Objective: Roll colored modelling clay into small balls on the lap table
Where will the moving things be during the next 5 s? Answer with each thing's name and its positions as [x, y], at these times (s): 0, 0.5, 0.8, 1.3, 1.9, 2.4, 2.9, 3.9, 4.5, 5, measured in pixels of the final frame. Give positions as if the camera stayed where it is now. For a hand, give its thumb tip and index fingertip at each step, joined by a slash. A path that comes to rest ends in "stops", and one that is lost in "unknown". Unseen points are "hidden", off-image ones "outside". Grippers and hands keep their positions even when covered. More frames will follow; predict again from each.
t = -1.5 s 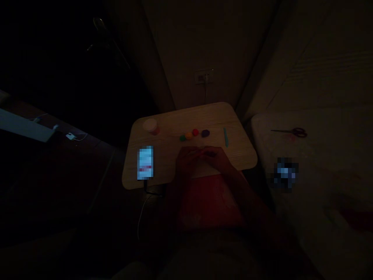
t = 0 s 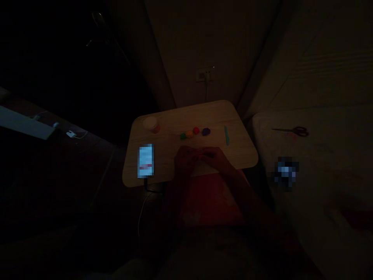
right hand: [197, 157]/[196, 157] [198, 155]/[197, 156] [198, 155]/[196, 156] [199, 155]/[198, 154] [199, 156]/[198, 157] [199, 155]/[198, 155] [199, 154]/[197, 157] [199, 155]/[198, 155] [200, 155]/[199, 158] [206, 148]/[204, 154]

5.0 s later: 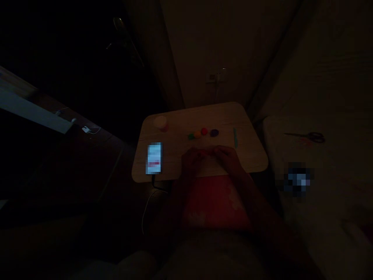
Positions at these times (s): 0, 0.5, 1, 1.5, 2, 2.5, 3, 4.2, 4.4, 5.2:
left hand: [205, 153]/[208, 156] [205, 153]/[206, 158] [201, 149]/[204, 149] [202, 150]/[205, 151] [205, 152]/[203, 154] [200, 148]/[203, 145] [204, 151]/[204, 155] [201, 149]/[204, 148] [205, 153]/[205, 153] [203, 151]/[205, 151]

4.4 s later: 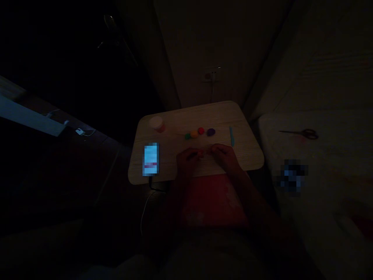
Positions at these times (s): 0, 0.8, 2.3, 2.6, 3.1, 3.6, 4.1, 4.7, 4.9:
small pink-red clay piece: [200, 153] [199, 151] [197, 149] [196, 149] [198, 150] [200, 148] [200, 150] [203, 150] [196, 146]
left hand: [202, 152]/[202, 153] [200, 151]/[202, 151] [196, 148]/[197, 147] [197, 148]/[198, 148] [198, 150]/[198, 151] [199, 149]/[199, 146] [203, 151]/[200, 150] [204, 152]/[201, 150] [200, 150]/[196, 145]
right hand: [211, 148]/[210, 153] [211, 147]/[210, 153] [203, 150]/[200, 149] [206, 149]/[204, 147] [206, 149]/[205, 148] [206, 151]/[204, 148] [205, 152]/[205, 150] [205, 151]/[205, 150] [207, 148]/[205, 147]

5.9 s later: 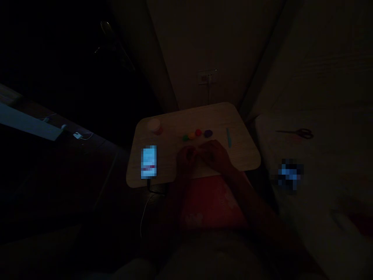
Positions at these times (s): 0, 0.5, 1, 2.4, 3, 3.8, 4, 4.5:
small pink-red clay piece: [195, 150] [194, 151] [192, 151] [199, 155] [206, 149] stops
left hand: [195, 151]/[194, 150] [197, 152]/[196, 151] [193, 150]/[193, 149] [198, 153]/[200, 154] [183, 147]/[186, 148] [185, 152]/[187, 151] [187, 152]/[188, 150] [198, 159]/[200, 151]
right hand: [202, 154]/[198, 148] [199, 155]/[197, 153] [200, 158]/[198, 147] [202, 155]/[198, 155] [210, 148]/[205, 150] [204, 151]/[202, 151] [204, 151]/[204, 153] [205, 151]/[205, 153]

